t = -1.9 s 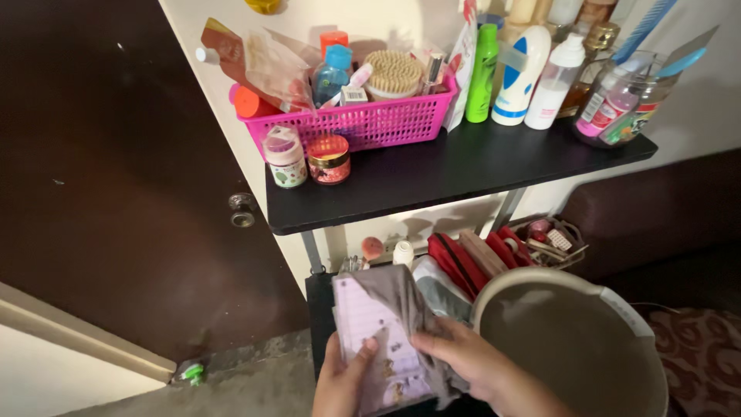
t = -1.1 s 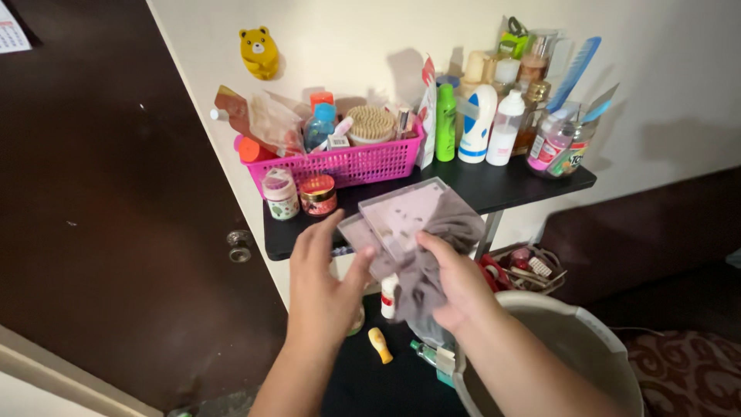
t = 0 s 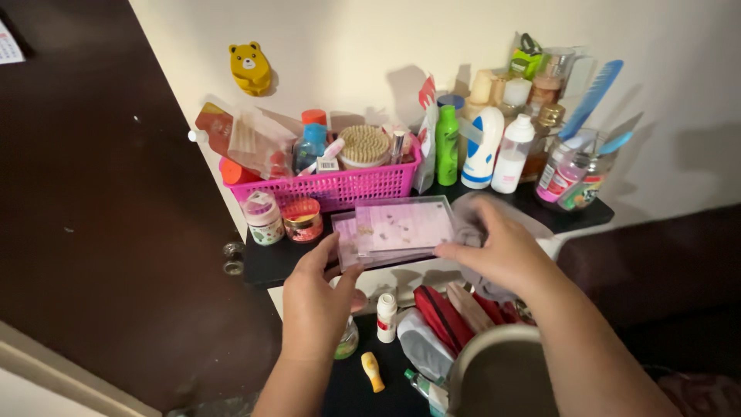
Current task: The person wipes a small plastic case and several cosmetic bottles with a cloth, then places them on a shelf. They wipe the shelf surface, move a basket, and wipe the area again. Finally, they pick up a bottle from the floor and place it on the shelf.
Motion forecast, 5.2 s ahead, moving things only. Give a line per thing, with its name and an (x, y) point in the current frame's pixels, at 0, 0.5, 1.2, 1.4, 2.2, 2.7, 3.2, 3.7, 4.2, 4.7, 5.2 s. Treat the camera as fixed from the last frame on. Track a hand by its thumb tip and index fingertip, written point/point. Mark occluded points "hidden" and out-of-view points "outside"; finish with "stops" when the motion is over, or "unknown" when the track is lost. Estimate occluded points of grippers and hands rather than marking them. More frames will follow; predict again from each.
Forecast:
clear lilac plastic jewelry cases: (395, 231) (394, 218) (387, 215) (387, 215) (387, 215) (387, 215) (387, 215) (387, 215) (347, 221) (292, 238) (299, 244)
gray cloth: (475, 243) (440, 223) (381, 317) (332, 289) (337, 264) (493, 254) (495, 253) (498, 267) (413, 292) (361, 312) (366, 309)
white jar with green print: (263, 219) (263, 219) (266, 215) (272, 214) (265, 213) (433, 189) (452, 182) (449, 187) stops
red jar with gold lid: (302, 221) (302, 221) (302, 221) (308, 217) (322, 206) (475, 202) (482, 195) stops
left hand: (360, 271)/(337, 231) (356, 261)/(339, 232) (290, 228)/(241, 207) (297, 228)/(252, 204) (285, 230)/(253, 208) (450, 205)/(415, 168) (454, 195)/(433, 179) (422, 205)/(399, 174) (331, 274)/(315, 236) (287, 275)/(267, 241) (287, 281)/(244, 236)
right hand: (443, 253)/(466, 214) (427, 241)/(435, 214) (363, 271)/(367, 256) (308, 238)/(321, 197) (322, 220)/(342, 180) (478, 208)/(490, 179) (477, 206)/(496, 184) (472, 238)/(475, 216) (390, 257)/(393, 223) (343, 264)/(348, 229) (350, 269)/(352, 237)

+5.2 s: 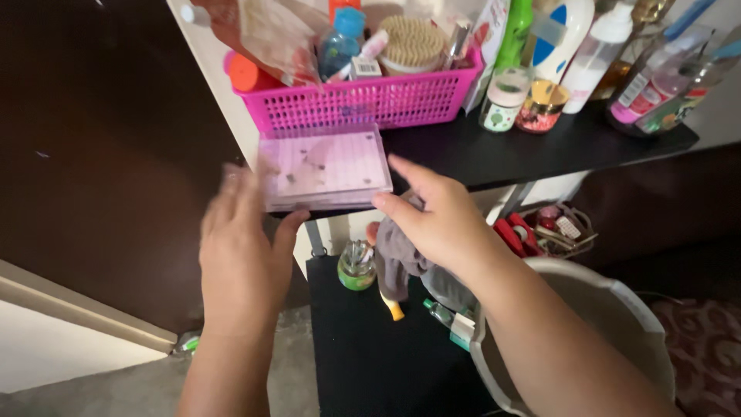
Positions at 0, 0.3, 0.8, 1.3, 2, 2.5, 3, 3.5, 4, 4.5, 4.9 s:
gray cloth: (399, 249) (428, 295) (407, 359) (418, 375) (415, 321) (414, 310) (404, 265) (430, 293) (463, 289) (469, 287) (510, 286)
small yellow bottle: (394, 307) (394, 307) (394, 307) (387, 301) (376, 291) (368, 272) (368, 275) (383, 277) (394, 269) (407, 238) (460, 208)
small clear bottle with green cap: (439, 312) (439, 312) (439, 312) (434, 303) (424, 286) (417, 268) (414, 265) (412, 262) (433, 250) (452, 217) (515, 196)
left hand: (306, 215)/(250, 156) (353, 301)/(351, 290) (382, 330)/(390, 311) (397, 326)/(396, 312) (367, 285)/(385, 287) (391, 281)/(390, 269) (393, 286)/(388, 261) (409, 281)/(405, 266) (443, 274)/(419, 262) (463, 241)/(436, 235) (519, 215)/(496, 208)
right hand: (381, 202)/(382, 164) (427, 262)/(431, 257) (402, 330)/(406, 319) (420, 329)/(422, 323) (410, 292)/(408, 281) (406, 277)/(400, 258) (381, 293)/(392, 260) (419, 280)/(413, 265) (454, 269)/(453, 254) (459, 259)/(449, 250) (513, 244)/(506, 232)

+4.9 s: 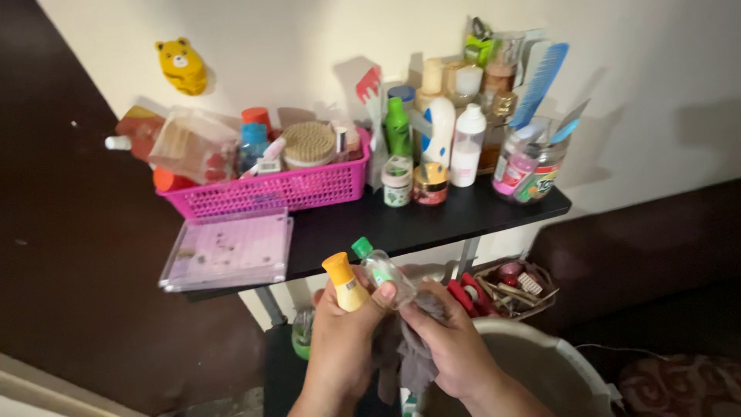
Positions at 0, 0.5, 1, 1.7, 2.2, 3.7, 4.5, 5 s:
gray cloth: (411, 347) (410, 226) (419, 225) (403, 261) (361, 307) (405, 291) (411, 301) (432, 330)
small yellow bottle: (345, 283) (356, 197) (364, 183) (347, 254) (340, 296) (354, 194) (348, 189) (352, 197)
small clear bottle with green cap: (383, 270) (374, 196) (374, 192) stops
left hand: (390, 286)/(376, 280) (379, 210)/(358, 195) (383, 200)/(355, 192) (336, 251)/(354, 243) (348, 311)/(340, 286) (362, 206)/(341, 189) (356, 200)/(334, 183) (390, 385)/(389, 362)
right hand: (411, 307)/(406, 296) (392, 235)/(398, 212) (400, 231)/(408, 211) (393, 270)/(393, 226) (382, 283)/(350, 273) (397, 285)/(401, 266) (406, 290)/(408, 269) (429, 314)/(432, 299)

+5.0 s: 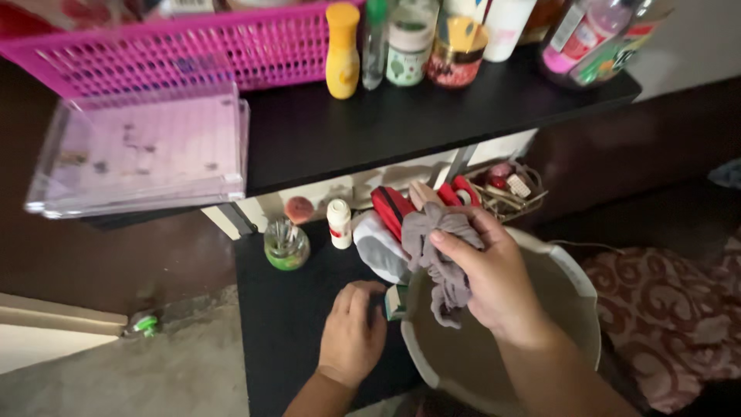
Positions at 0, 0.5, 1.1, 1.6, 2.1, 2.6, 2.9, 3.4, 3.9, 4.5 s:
gray cloth: (440, 253) (422, 274) (338, 266) (359, 276) (358, 286) (370, 336) (384, 328) (479, 281) (542, 167) (526, 176)
teal and white carton: (396, 302) (396, 305) (367, 274) (329, 235) (315, 233) (321, 256) (337, 257) (439, 146) (535, 35) (545, 6)
left hand: (380, 309)/(380, 286) (402, 320)/(392, 289) (336, 282)/(345, 258) (321, 258)/(337, 244) (288, 254)/(294, 219) (321, 279)/(297, 226) (372, 292)/(322, 230) (464, 193)/(411, 123) (539, 66)/outside (525, 60)/outside
right hand: (439, 234)/(441, 215) (421, 265)/(425, 246) (338, 291)/(332, 260) (344, 294)/(366, 245) (344, 335)/(362, 268) (383, 290)/(371, 255) (405, 263)/(371, 254) (498, 219)/(467, 215) (540, 133)/(526, 127) (523, 145)/(515, 133)

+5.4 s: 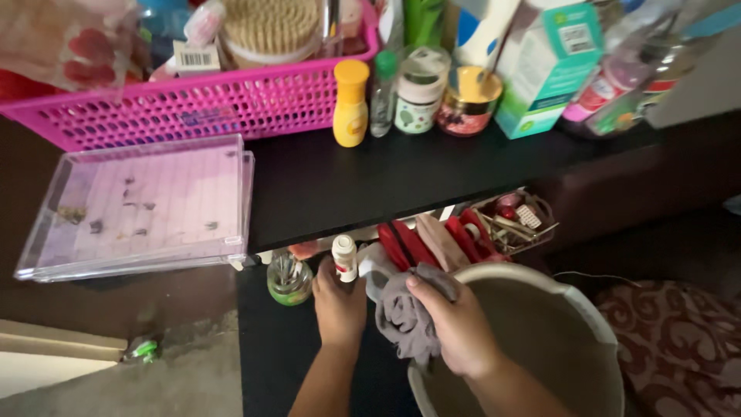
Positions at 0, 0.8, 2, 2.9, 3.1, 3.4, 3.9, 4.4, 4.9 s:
gray cloth: (411, 310) (363, 300) (372, 347) (419, 295) (426, 267) (479, 253) (527, 236) (518, 221) (481, 212)
red jar with gold lid: (468, 102) (468, 102) (468, 102) (468, 102) (468, 102) (472, 103) (479, 105) (486, 107) (471, 107)
white bottle with red rose: (345, 258) (331, 267) (310, 373) (250, 99) (347, 61) (510, 72) (633, 98) (614, 67) (523, 49)
left hand: (361, 280)/(329, 259) (337, 273)/(326, 253) (349, 343)/(323, 283) (346, 113)/(236, 31) (400, 90)/(305, 11) (502, 76)/(455, 16) (483, 111)/(469, 56) (483, 137)/(456, 83) (455, 151)/(454, 48)
right hand: (416, 283)/(405, 279) (353, 326)/(365, 283) (379, 297)/(350, 291) (400, 258)/(398, 281) (452, 222)/(444, 243) (447, 226)/(493, 151) (520, 184)/(551, 149) (495, 172)/(521, 131) (464, 150)/(484, 125)

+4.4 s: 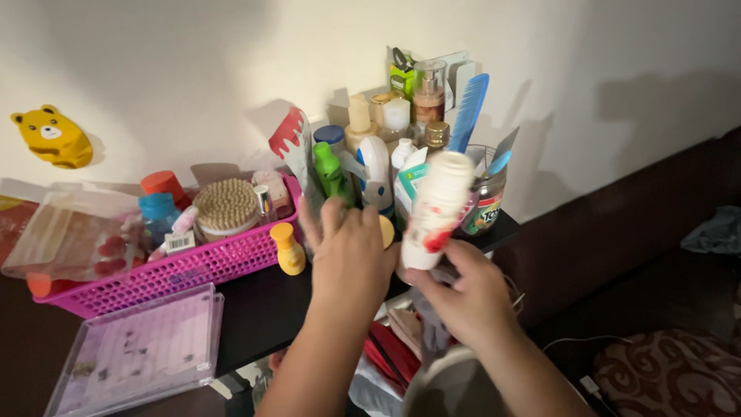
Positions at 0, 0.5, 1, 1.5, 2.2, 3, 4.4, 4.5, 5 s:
gray cloth: (431, 310) (410, 305) (410, 304) (409, 303) (412, 313) (405, 313) (378, 321) (376, 327) (364, 319)
white jar with green print: hidden hidden hidden (301, 243) (332, 224) (336, 217) stops
red jar with gold lid: (386, 234) (360, 247) (346, 255) (346, 255) (346, 255) (348, 251) (329, 256) (324, 253) (315, 245)
small yellow bottle: (288, 249) (288, 249) (288, 249) (288, 249) (288, 249) (288, 249) (250, 261) (248, 262) (276, 251)
small clear bottle with green cap: (283, 257) (283, 257) (283, 257) (283, 257) (283, 257) (283, 257) (272, 255) (269, 256) (295, 248)
white bottle with red rose: (435, 213) (393, 201) (383, 196) (385, 193) (366, 186) (381, 185) stops
left hand: (398, 249)/(370, 216) (375, 265)/(353, 204) (363, 268)/(347, 210) (329, 268)/(305, 254) (329, 254)/(322, 231) (372, 259)/(329, 229) (295, 267)/(231, 250) (292, 268)/(232, 250) (303, 262)/(273, 247)
right hand: (406, 276)/(419, 242) (386, 261)/(400, 237) (380, 247)/(404, 244) (380, 245)/(407, 239) (387, 235)/(391, 227) (387, 237)/(394, 232) (349, 269)/(351, 239) (343, 264)/(344, 240) (330, 264)/(336, 243)

